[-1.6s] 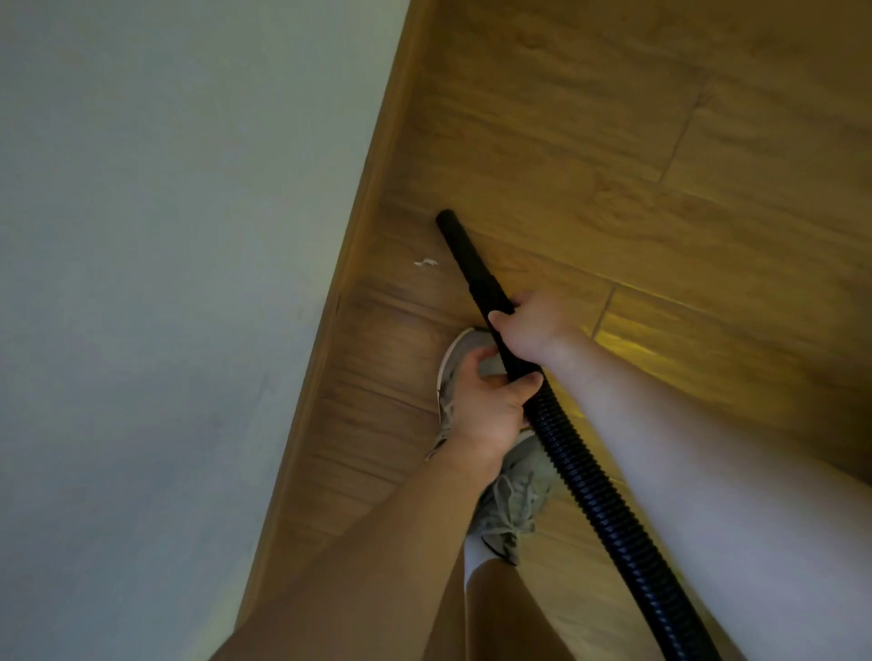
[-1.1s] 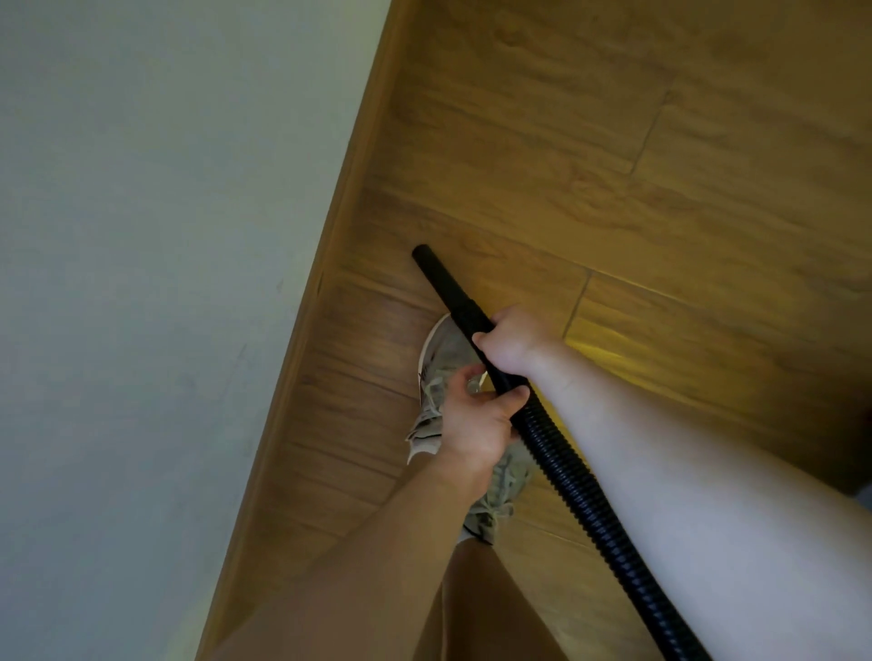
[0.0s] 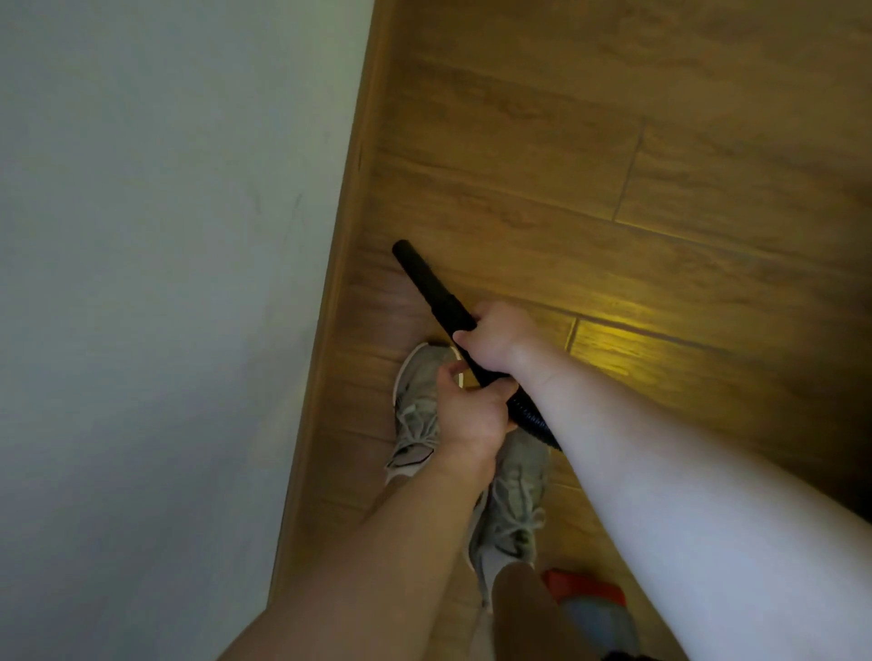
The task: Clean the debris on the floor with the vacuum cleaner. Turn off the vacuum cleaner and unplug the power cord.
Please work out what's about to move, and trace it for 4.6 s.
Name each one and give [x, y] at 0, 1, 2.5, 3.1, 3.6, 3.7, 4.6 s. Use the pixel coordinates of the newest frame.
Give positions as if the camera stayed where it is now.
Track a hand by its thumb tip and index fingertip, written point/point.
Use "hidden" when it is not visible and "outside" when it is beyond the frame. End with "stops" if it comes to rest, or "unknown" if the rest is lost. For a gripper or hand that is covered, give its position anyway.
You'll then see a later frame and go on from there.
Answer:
black ribbed vacuum hose: [525, 412] [484, 515] outside outside outside outside outside
left hand: [515, 379]/[484, 360] [465, 500]/[435, 479] outside outside outside outside outside
right hand: [455, 330]/[468, 330] [410, 454]/[423, 442] [336, 641]/[350, 624] outside/[347, 660] outside outside outside

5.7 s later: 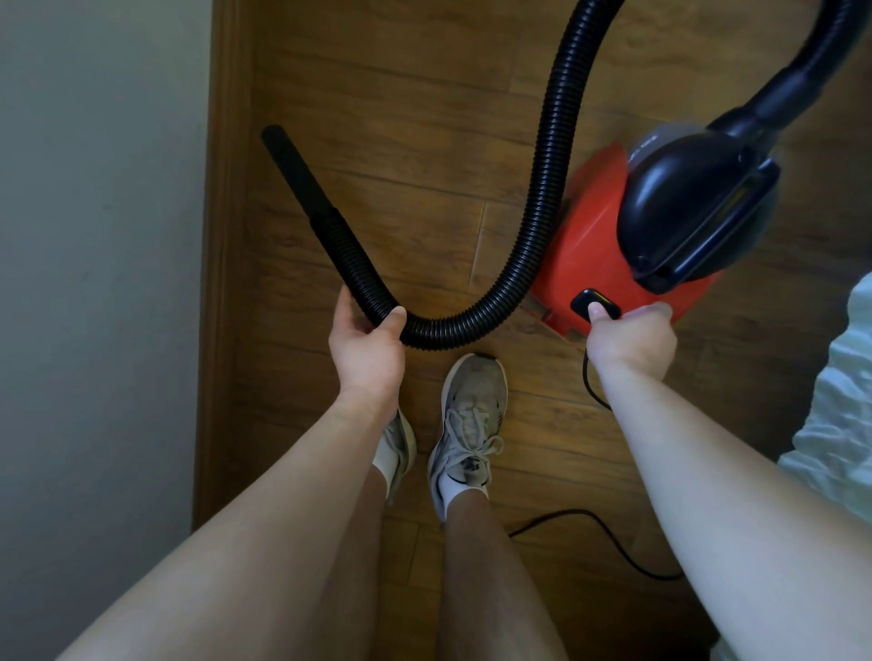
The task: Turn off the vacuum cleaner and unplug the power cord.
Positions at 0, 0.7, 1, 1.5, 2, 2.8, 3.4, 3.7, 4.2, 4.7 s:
black ribbed vacuum hose: [507, 293] [516, 288] [510, 276] [496, 247] [483, 225] outside stops
left hand: [399, 314]/[353, 280] [405, 311]/[358, 277] [390, 308]/[346, 277] [368, 291]/[332, 271] [363, 285]/[328, 275] [366, 265]/[318, 257] [396, 210]/[371, 171] [410, 133]/[391, 73] unknown
right hand: [598, 301]/[628, 312] [602, 300]/[630, 312] [597, 306]/[633, 314] [581, 314]/[623, 312] [561, 323]/[622, 300] [556, 329]/[607, 295] [645, 303]/[677, 267] [763, 259]/[784, 206] unknown

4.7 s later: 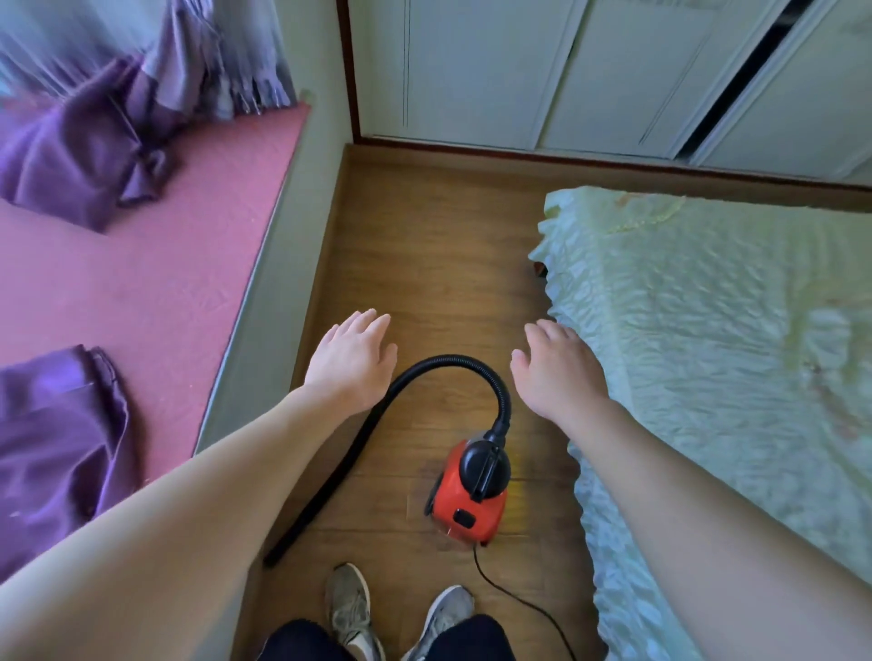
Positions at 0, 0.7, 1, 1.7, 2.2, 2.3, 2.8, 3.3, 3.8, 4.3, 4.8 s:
left hand: [388, 338]/[384, 312] [480, 115]/[458, 73] [568, 69]/[540, 25] [786, 42]/[788, 3] outside outside unknown
right hand: [523, 348]/[532, 338] [720, 162]/[710, 165] [863, 113]/[825, 112] outside outside unknown

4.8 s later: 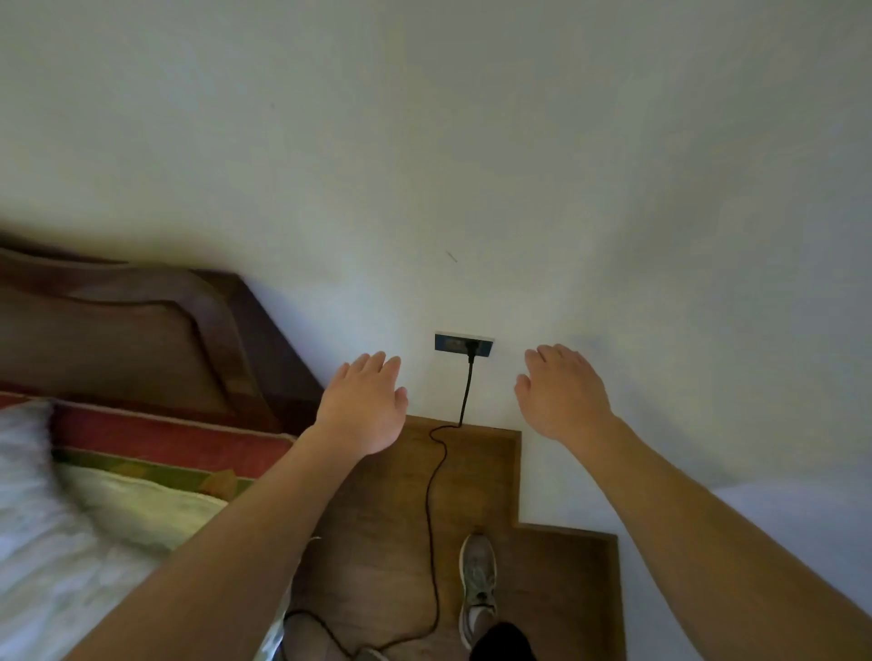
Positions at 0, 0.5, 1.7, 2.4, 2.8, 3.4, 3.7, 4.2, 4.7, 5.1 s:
black power cord with plug: [471, 352] [471, 352] [472, 349] [470, 350] [469, 354] [454, 386] [438, 393] [385, 412] [269, 459] [112, 630]
left hand: [407, 383]/[399, 354] [445, 390]/[439, 369] [465, 413]/[466, 417] [463, 424]/[464, 431] [462, 431]/[463, 441] [448, 461]/[452, 469] [436, 471]/[441, 476] [394, 500]/[400, 505] [315, 543]/[323, 546] outside
right hand: [523, 368]/[530, 364] [491, 370]/[496, 364] [470, 354]/[463, 357] [471, 355]/[463, 356] [468, 361]/[461, 361] [454, 391]/[447, 391] [437, 398]/[432, 396] [383, 422]/[376, 417] [268, 481]/[258, 487] [123, 653]/outside

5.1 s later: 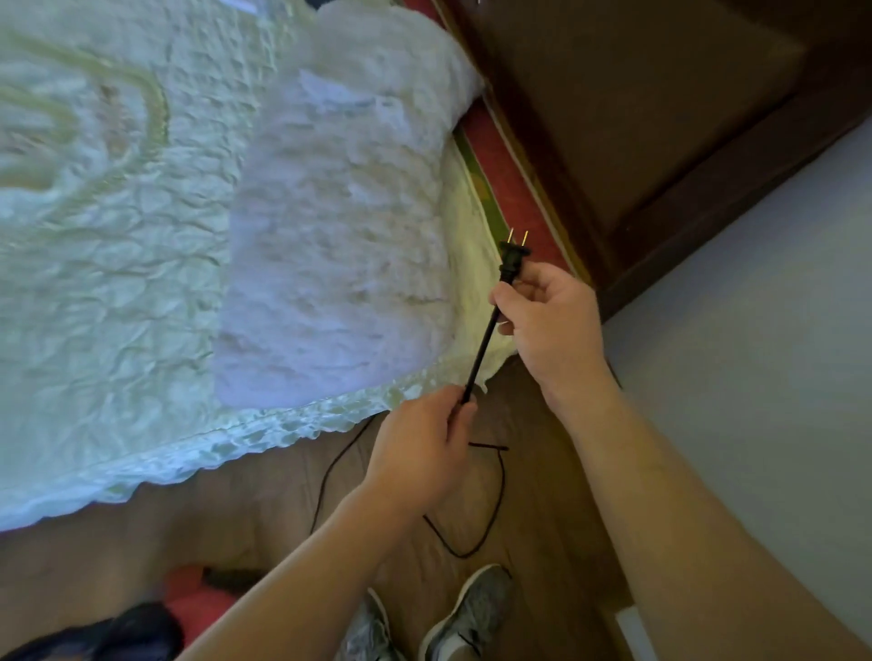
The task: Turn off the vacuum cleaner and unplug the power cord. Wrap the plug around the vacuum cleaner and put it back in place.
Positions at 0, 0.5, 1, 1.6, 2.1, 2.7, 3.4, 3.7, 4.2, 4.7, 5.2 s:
black power cord with plug: [511, 259] [210, 298] outside outside outside outside outside outside outside [78, 660] [86, 657]
left hand: [468, 400]/[470, 411] [248, 449]/[266, 461] [64, 617]/[83, 622] outside outside outside outside outside outside outside outside
right hand: [493, 286]/[490, 271] [203, 335]/[186, 326] outside outside outside outside/[74, 660] outside/[79, 655] outside/[85, 656] outside outside outside

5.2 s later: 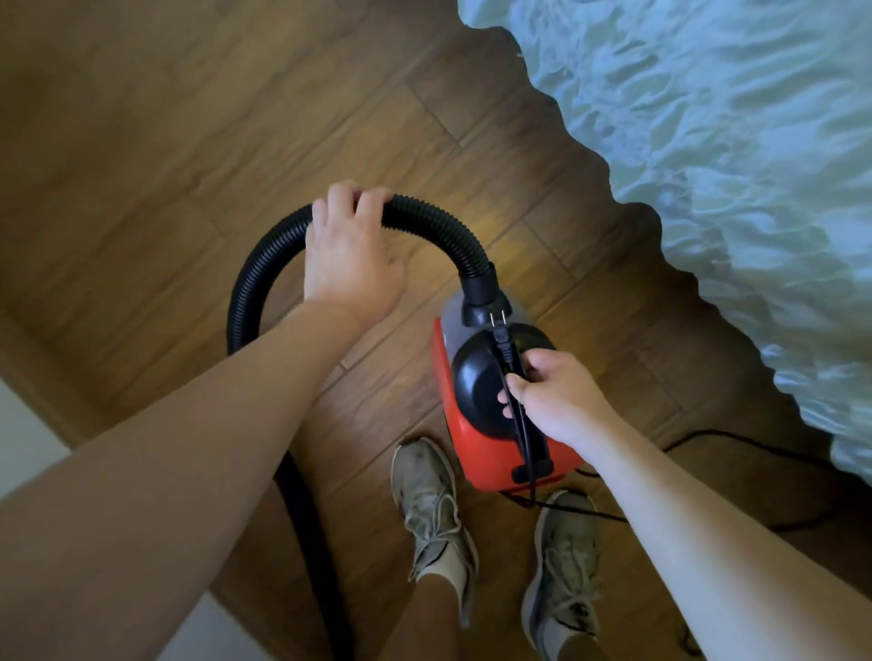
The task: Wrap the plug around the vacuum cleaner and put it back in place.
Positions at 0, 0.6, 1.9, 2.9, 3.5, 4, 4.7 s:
black ribbed vacuum hose: [266, 262] [261, 288] [331, 372] outside hidden hidden hidden
red and black vacuum cleaner: [501, 395] [502, 396] [519, 407] outside hidden hidden hidden
black power cord with plug: [503, 338] [504, 340] [531, 340] hidden hidden hidden hidden
left hand: [391, 257]/[381, 193] [328, 258]/[310, 235] [360, 472]/[282, 389] unknown
right hand: [514, 374]/[505, 384] [515, 374]/[506, 387] [543, 388]/[531, 424] unknown

